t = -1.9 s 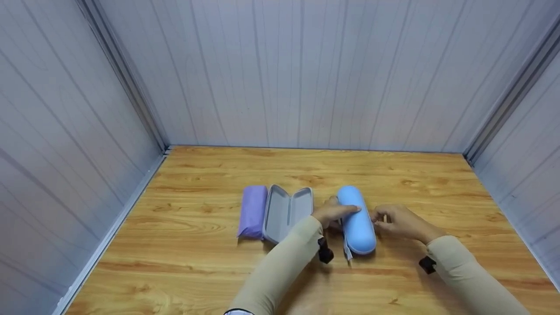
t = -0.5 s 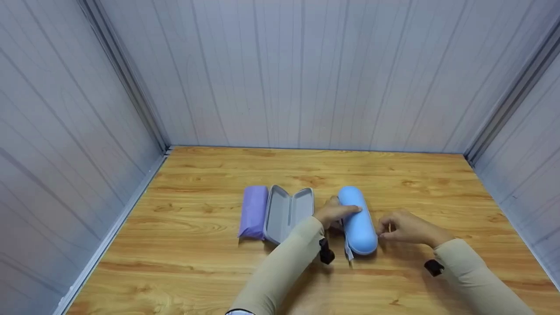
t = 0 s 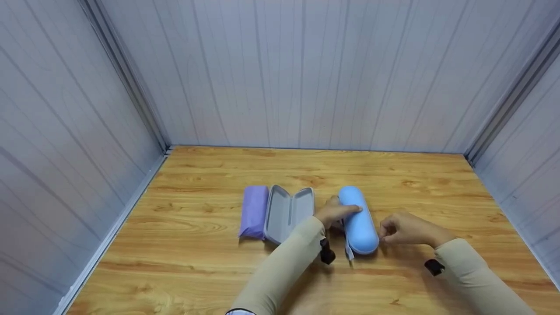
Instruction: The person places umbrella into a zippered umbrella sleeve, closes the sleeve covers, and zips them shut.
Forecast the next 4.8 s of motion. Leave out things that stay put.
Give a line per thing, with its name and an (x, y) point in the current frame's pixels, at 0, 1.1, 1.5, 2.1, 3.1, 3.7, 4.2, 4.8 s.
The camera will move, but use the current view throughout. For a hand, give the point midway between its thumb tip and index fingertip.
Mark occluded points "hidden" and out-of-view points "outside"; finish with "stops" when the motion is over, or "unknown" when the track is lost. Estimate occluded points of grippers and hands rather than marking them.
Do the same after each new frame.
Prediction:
right hand: (382, 240) (383, 247) (380, 251) (375, 257) (372, 220) (360, 201) (357, 203) (356, 206)

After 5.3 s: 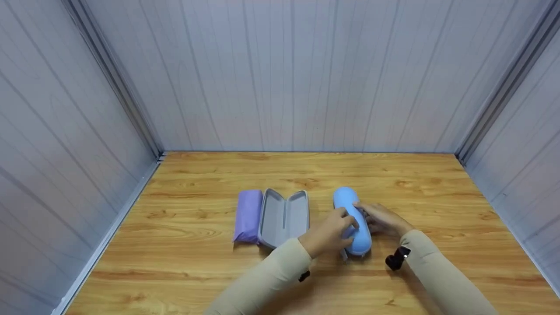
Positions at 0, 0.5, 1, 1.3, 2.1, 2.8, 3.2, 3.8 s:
left hand: (352, 232) (362, 249) (363, 252) (363, 252) (360, 254) (351, 254) (350, 255) (346, 250)

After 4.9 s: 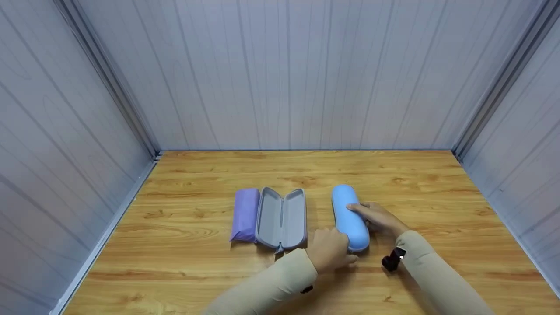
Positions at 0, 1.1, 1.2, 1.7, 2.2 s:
left hand: (345, 253) (341, 250) (340, 250) (337, 249) (335, 245)

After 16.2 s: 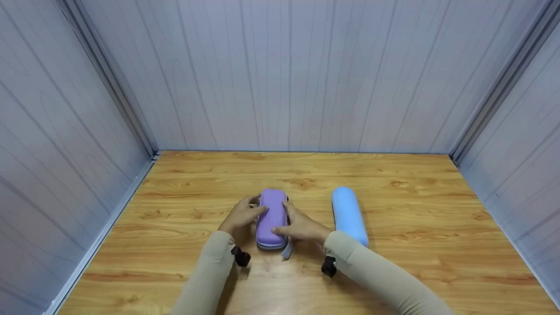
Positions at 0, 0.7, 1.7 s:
left hand: (261, 199) (268, 189) (263, 196)

